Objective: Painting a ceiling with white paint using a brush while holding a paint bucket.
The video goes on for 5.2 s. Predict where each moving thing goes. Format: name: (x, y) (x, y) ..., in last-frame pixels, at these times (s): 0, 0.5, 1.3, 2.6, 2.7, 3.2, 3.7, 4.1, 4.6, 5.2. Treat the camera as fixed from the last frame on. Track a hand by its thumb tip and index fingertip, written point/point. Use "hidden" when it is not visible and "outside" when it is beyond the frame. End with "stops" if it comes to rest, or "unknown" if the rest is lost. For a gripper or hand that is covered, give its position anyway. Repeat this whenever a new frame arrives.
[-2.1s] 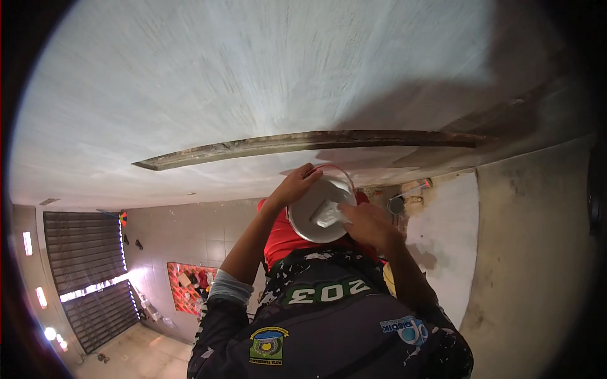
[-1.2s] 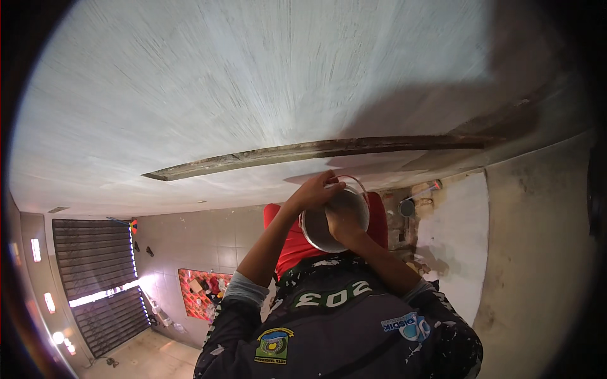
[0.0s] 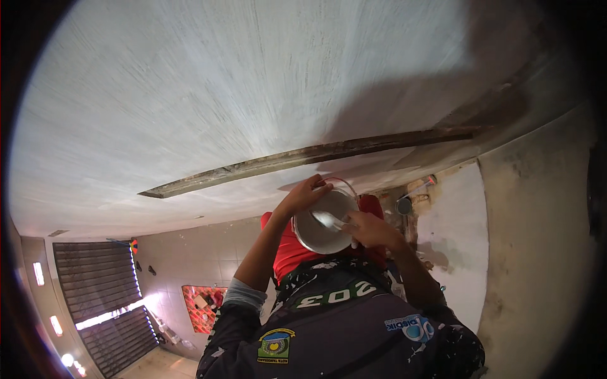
paint brush: (333, 222) (351, 227) (445, 153) (446, 145) (449, 139) (482, 120) (442, 143) (469, 121) (439, 144) (433, 146)
left hand: (332, 184)/(324, 178) (330, 183)/(323, 182) (323, 182)/(316, 187) stops
right hand: (348, 223)/(346, 218) (374, 235)/(363, 233) (458, 171)/(452, 173) (456, 154)/(454, 163) (459, 149)/(457, 158) (489, 141)/(485, 151) (451, 154)/(450, 162) (473, 143)/(469, 151) (447, 153)/(444, 159) (441, 156)/(438, 161)

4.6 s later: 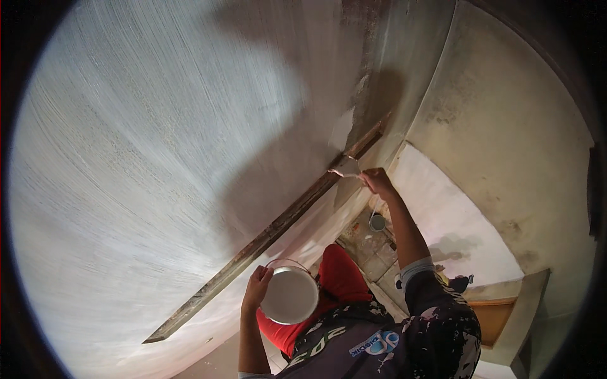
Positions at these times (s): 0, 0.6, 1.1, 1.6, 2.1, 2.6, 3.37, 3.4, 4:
paint brush: (348, 169) (345, 173) (347, 166) (351, 167) (351, 169) (358, 164) (358, 149) (354, 157) (375, 119)
right hand: (360, 171)/(361, 178) (358, 175)/(358, 182) (361, 172)/(360, 179) (363, 174)/(368, 185) (363, 175)/(365, 184) (371, 165)/(372, 174) (370, 153)/(371, 162) (369, 157)/(370, 166) (387, 126)/(395, 136)

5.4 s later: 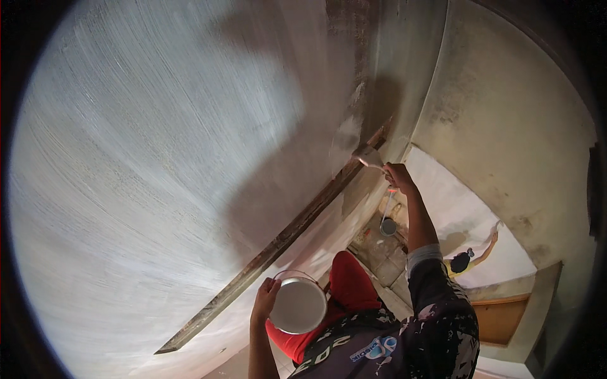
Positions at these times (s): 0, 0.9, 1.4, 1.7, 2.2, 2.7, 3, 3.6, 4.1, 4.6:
paint brush: (371, 158) (368, 165) (361, 172) (377, 154) (380, 150) (375, 161) (377, 145) (376, 150) (368, 159) (370, 152)
right hand: (382, 163)/(383, 172) (379, 163)/(381, 172) (375, 170)/(376, 180) (382, 158)/(383, 169) (389, 153)/(391, 165) (382, 160)/(389, 166) (378, 141)/(387, 140) (386, 150)/(385, 160) (381, 156)/(382, 166) (385, 153)/(386, 162)

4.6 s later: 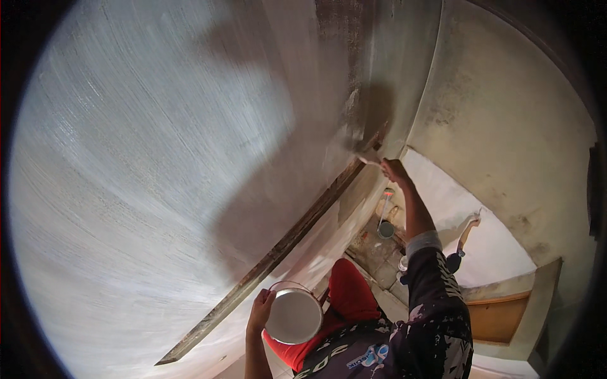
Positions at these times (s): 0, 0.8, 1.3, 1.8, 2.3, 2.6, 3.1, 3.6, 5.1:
paint brush: (370, 157) (386, 164) (372, 161) (377, 160) (375, 165) (379, 168) (379, 160) (379, 156) (368, 172)
right hand: (385, 158)/(386, 168) (392, 176)/(392, 175) (387, 173)/(388, 167) (389, 171)/(390, 166) (387, 174)/(388, 169) (392, 174)/(394, 169) (392, 170)/(392, 164) (393, 166)/(394, 161) (385, 174)/(384, 169)

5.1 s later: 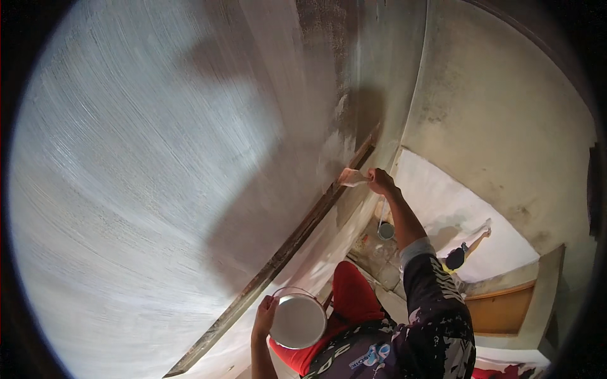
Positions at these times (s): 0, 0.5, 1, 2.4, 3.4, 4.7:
paint brush: (355, 178) (371, 135) (362, 154) (354, 109) (345, 118) (351, 124)
right hand: (371, 179)/(370, 174) (384, 152)/(387, 145) (375, 154)/(374, 149) (371, 124)/(372, 125) (357, 133)/(360, 133) (370, 128)/(371, 126)

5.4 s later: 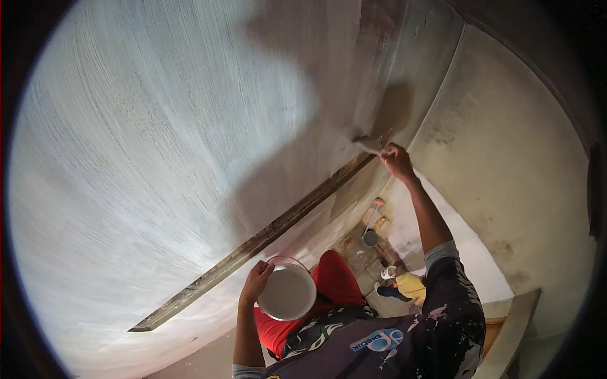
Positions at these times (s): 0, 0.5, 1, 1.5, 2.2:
paint brush: (371, 146) (395, 73) (389, 79) (373, 138) (387, 84)
right hand: (383, 150)/(385, 148) (398, 92)/(400, 91) (408, 89)/(404, 86) (390, 140)/(389, 136) (397, 101)/(399, 103)

